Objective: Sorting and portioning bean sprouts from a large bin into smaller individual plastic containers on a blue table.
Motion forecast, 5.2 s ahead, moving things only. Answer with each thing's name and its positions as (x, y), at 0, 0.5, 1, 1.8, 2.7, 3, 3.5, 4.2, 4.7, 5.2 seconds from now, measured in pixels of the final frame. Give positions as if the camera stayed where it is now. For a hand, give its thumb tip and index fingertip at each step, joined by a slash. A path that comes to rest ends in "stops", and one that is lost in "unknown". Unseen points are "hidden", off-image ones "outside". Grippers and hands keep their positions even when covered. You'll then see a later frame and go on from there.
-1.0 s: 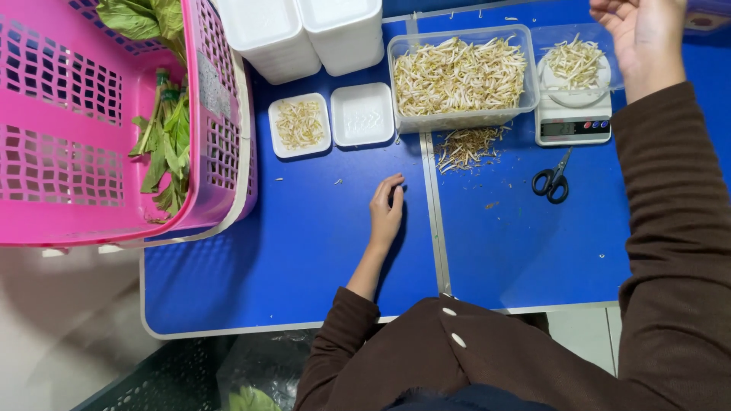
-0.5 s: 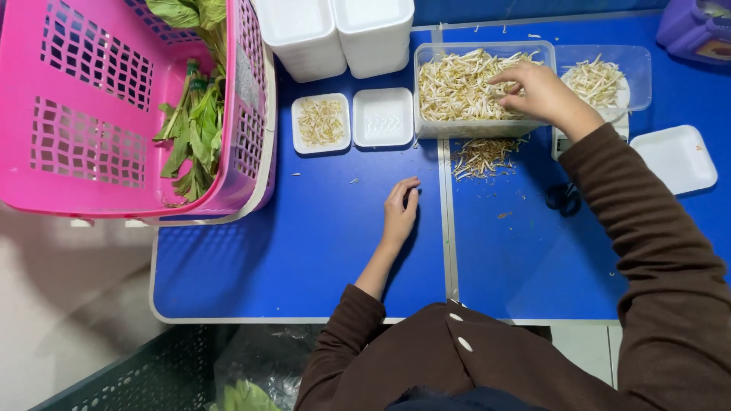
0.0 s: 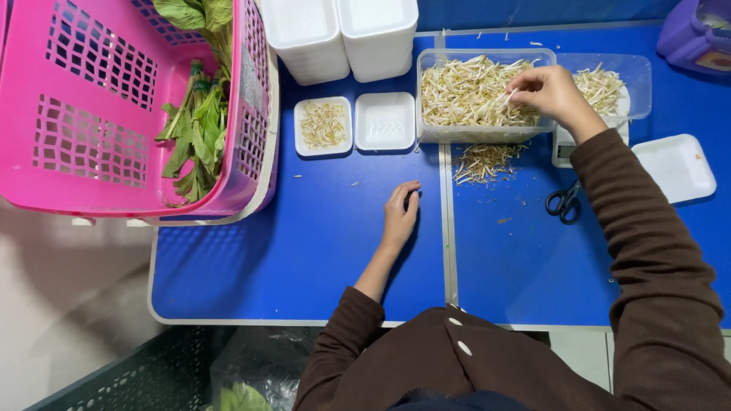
small bunch of bean sprouts: (512, 96) (509, 99) (514, 96) (514, 90) (481, 92) (482, 85) (481, 98) (491, 106) (490, 106) (495, 111)
left hand: (415, 192)/(421, 187) (419, 193)/(425, 187) (421, 189)/(428, 183) (562, 328)/(570, 323) (463, 64)/(494, 58) (475, 69)/(493, 66) (474, 83)/(501, 71) (482, 94)/(504, 86) (485, 95)/(500, 81) (497, 98)/(505, 83)
right hand: (510, 98)/(507, 91) (513, 94)/(509, 87) (513, 98)/(511, 90) (520, 85)/(512, 81) (486, 91)/(484, 77) (490, 78)/(493, 65) (531, 83)/(527, 75) (501, 93)/(505, 92) (509, 93)/(509, 89) (518, 87)/(512, 85)

